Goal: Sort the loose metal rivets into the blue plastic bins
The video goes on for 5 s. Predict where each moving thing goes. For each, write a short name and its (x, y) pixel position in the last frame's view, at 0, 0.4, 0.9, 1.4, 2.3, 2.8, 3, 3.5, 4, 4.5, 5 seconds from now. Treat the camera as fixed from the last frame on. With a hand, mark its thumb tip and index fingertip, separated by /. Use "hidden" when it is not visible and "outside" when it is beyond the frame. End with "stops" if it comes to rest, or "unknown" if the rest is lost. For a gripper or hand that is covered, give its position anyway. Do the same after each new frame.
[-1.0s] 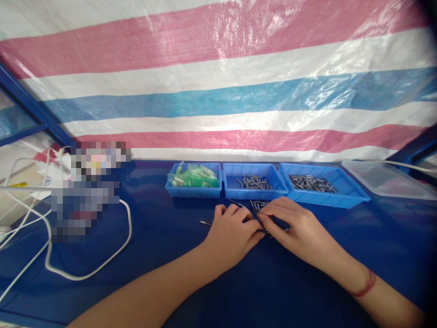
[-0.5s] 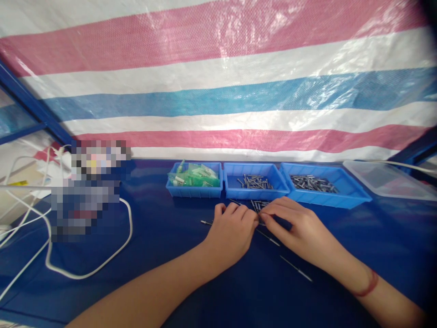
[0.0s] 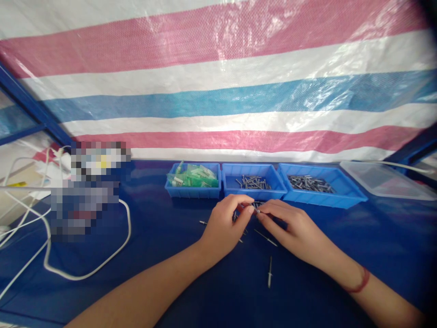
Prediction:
silver blind rivet: (254, 209) (254, 210) (256, 210) (297, 179) hidden hidden hidden hidden hidden hidden hidden
silver blind rivet: (266, 238) (266, 238) (266, 238) (266, 238) (263, 222) (262, 214) (262, 213) (260, 210) (259, 211) (264, 209) hidden
left hand: (250, 209)/(254, 204) (251, 208)/(253, 209) (252, 210)/(254, 211) (275, 241)/(275, 219) (270, 238)/(275, 240) (257, 215)/(269, 211) (258, 213)/(267, 210) (258, 215)/(262, 211) (263, 219)/(260, 218) (259, 215)/(259, 216) (279, 295)/(287, 254)
right hand: (260, 217)/(255, 223) (259, 218)/(252, 221) (259, 216)/(257, 219) (304, 184)/(301, 184) (274, 213)/(260, 207) (259, 220)/(255, 223) (261, 216)/(256, 217) (262, 212)/(260, 215) (260, 215)/(261, 216) (264, 211)/(262, 212) (323, 181)/(328, 184)

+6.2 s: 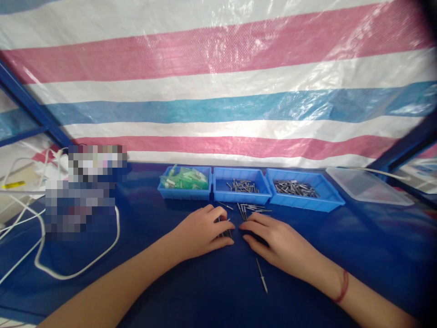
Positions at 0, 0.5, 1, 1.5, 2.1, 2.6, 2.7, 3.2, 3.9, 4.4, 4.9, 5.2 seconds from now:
silver blind rivet: hidden (238, 221) (240, 223) (240, 224) (243, 221) (286, 184) hidden hidden hidden hidden hidden hidden
silver blind rivet: hidden (251, 267) (251, 267) (251, 267) (251, 267) (251, 267) (251, 267) (244, 255) (248, 254) stops
silver blind rivet: hidden hidden hidden hidden hidden (222, 229) (229, 229) (235, 240) stops
left hand: (233, 245)/(234, 229) (238, 230)/(237, 229) (238, 225)/(241, 222) (237, 222)/(239, 220) (238, 224)/(238, 221) (219, 239)/(227, 228) (222, 235)/(229, 229) (230, 232)/(229, 231) (241, 235)/(242, 230) (239, 225)/(236, 214) (239, 224)/(241, 222) (238, 225)/(240, 221)
right hand: (249, 236)/(242, 236) (245, 237)/(236, 231) (242, 231)/(240, 235) (243, 228)/(240, 235) (251, 224)/(249, 225) (288, 190)/(286, 186) (269, 215)/(264, 208) (253, 258)/(240, 257) (247, 232)/(243, 233) (242, 233)/(239, 243) (244, 231)/(242, 235) (253, 225)/(250, 225)

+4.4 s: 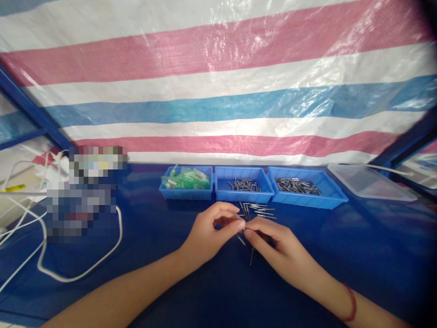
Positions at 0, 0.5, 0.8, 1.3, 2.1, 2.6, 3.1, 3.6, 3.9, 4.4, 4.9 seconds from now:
silver blind rivet: hidden hidden hidden hidden (212, 233) (249, 236) (251, 235) (249, 233) (251, 230) (260, 204) hidden
silver blind rivet: (244, 225) (245, 223) (247, 220) (297, 181) hidden hidden hidden hidden hidden hidden hidden
left hand: (242, 224)/(239, 213) (242, 223)/(244, 222) (241, 224)/(243, 220) (221, 238)/(220, 219) (207, 231)/(209, 237) (247, 240)/(246, 246) (250, 239)/(253, 245) (256, 243)/(250, 245) (251, 237)/(248, 239) (250, 242)/(250, 225) (256, 269)/(263, 257)
right hand: (245, 233)/(243, 242) (248, 230)/(245, 234) (257, 224)/(253, 224) (302, 182)/(302, 181) (258, 227)/(253, 225) (252, 235)/(248, 240) (254, 232)/(252, 232) (253, 236)/(253, 240) (256, 233)/(253, 233) (271, 211)/(268, 212) (295, 188)/(293, 185)

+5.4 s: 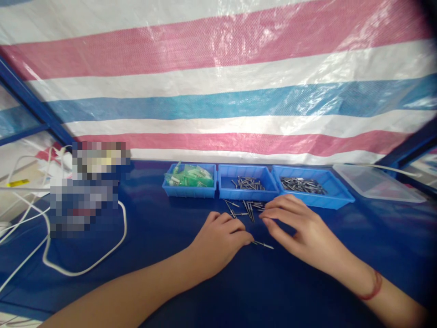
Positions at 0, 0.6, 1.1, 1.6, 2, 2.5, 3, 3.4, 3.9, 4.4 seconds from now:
silver blind rivet: (264, 245) (264, 245) (264, 245) (264, 245) (268, 244) (255, 227) (255, 223) (254, 225) (266, 201) hidden
silver blind rivet: (255, 239) (252, 226) (255, 226) (253, 218) (315, 181) hidden hidden hidden hidden hidden
left hand: (248, 242)/(251, 242) (250, 228)/(255, 226) (254, 233)/(256, 233) (249, 229)/(249, 218) (255, 254)/(263, 244) (247, 227)/(248, 231) (249, 227)/(249, 223) (244, 222)/(244, 211) (245, 225)/(249, 215) (239, 229)/(242, 225)
right hand: (266, 221)/(261, 220) (259, 229)/(257, 232) (261, 227)/(260, 228) (265, 219)/(261, 223) (315, 178)/(315, 182) (270, 218)/(270, 218) (259, 224)/(256, 229) (253, 228)/(251, 236) (278, 202)/(273, 205) (291, 190)/(287, 188)

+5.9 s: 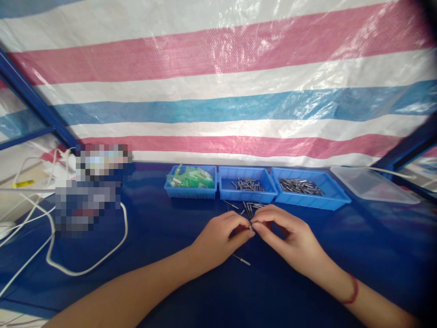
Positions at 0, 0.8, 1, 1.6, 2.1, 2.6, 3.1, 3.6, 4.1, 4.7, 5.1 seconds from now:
silver blind rivet: (251, 226) (296, 182) hidden hidden hidden hidden hidden hidden hidden hidden hidden
silver blind rivet: (241, 260) (241, 260) (240, 250) (246, 244) (248, 223) (249, 222) (254, 213) hidden hidden hidden hidden
small pile of metal rivets: (252, 208) (252, 208) (252, 208) (252, 208) (252, 208) (252, 208) (252, 208) (252, 208) (252, 208) (246, 220) (249, 222)
left hand: (253, 234)/(252, 236) (221, 261)/(234, 244) (228, 257)/(235, 252) (244, 244)/(241, 242) (250, 224)/(244, 220) (249, 225)/(248, 224) (248, 226)/(246, 210) (229, 216)/(229, 206) (238, 222)/(244, 210) (232, 217)/(243, 211) (239, 222)/(254, 215)
right hand: (257, 226)/(255, 228) (300, 184)/(301, 181) (290, 190)/(289, 186) (252, 249)/(249, 249) (252, 228)/(250, 234) (251, 228)/(247, 232) (265, 215)/(263, 219) (294, 185)/(294, 182) (265, 220)/(260, 207) (258, 225)/(244, 214) (253, 223)/(249, 218)

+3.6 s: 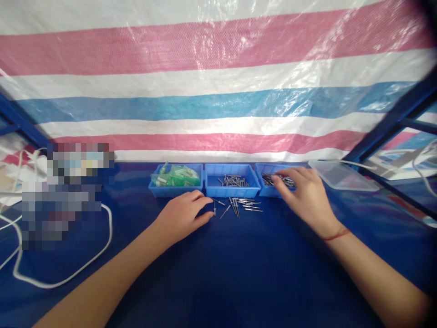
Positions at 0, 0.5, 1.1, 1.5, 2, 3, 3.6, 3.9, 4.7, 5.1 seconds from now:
small pile of metal rivets: (242, 206) (242, 206) (228, 216) (228, 218) (232, 212) stops
silver blind rivet: hidden hidden hidden (234, 213) (235, 217) (233, 215) (274, 175) hidden hidden hidden
silver blind rivet: hidden hidden hidden hidden hidden hidden hidden (223, 210) (224, 216) (233, 215)
left hand: (214, 214)/(215, 204) (223, 219)/(229, 206) (218, 214)/(228, 207) (223, 219)/(237, 211) (234, 226)/(239, 222) (232, 221)/(231, 219) (230, 229)/(237, 218) (224, 220)/(227, 218) (223, 212)/(226, 213) (230, 219)/(230, 219)
right hand: (275, 180)/(275, 177) (249, 215)/(244, 202) (242, 221)/(229, 211) (237, 218)/(233, 214) (238, 219)/(238, 223) (242, 217)/(240, 221) (278, 177)/(279, 177) (257, 199)/(256, 201) (246, 213)/(242, 203) (238, 220)/(234, 221)

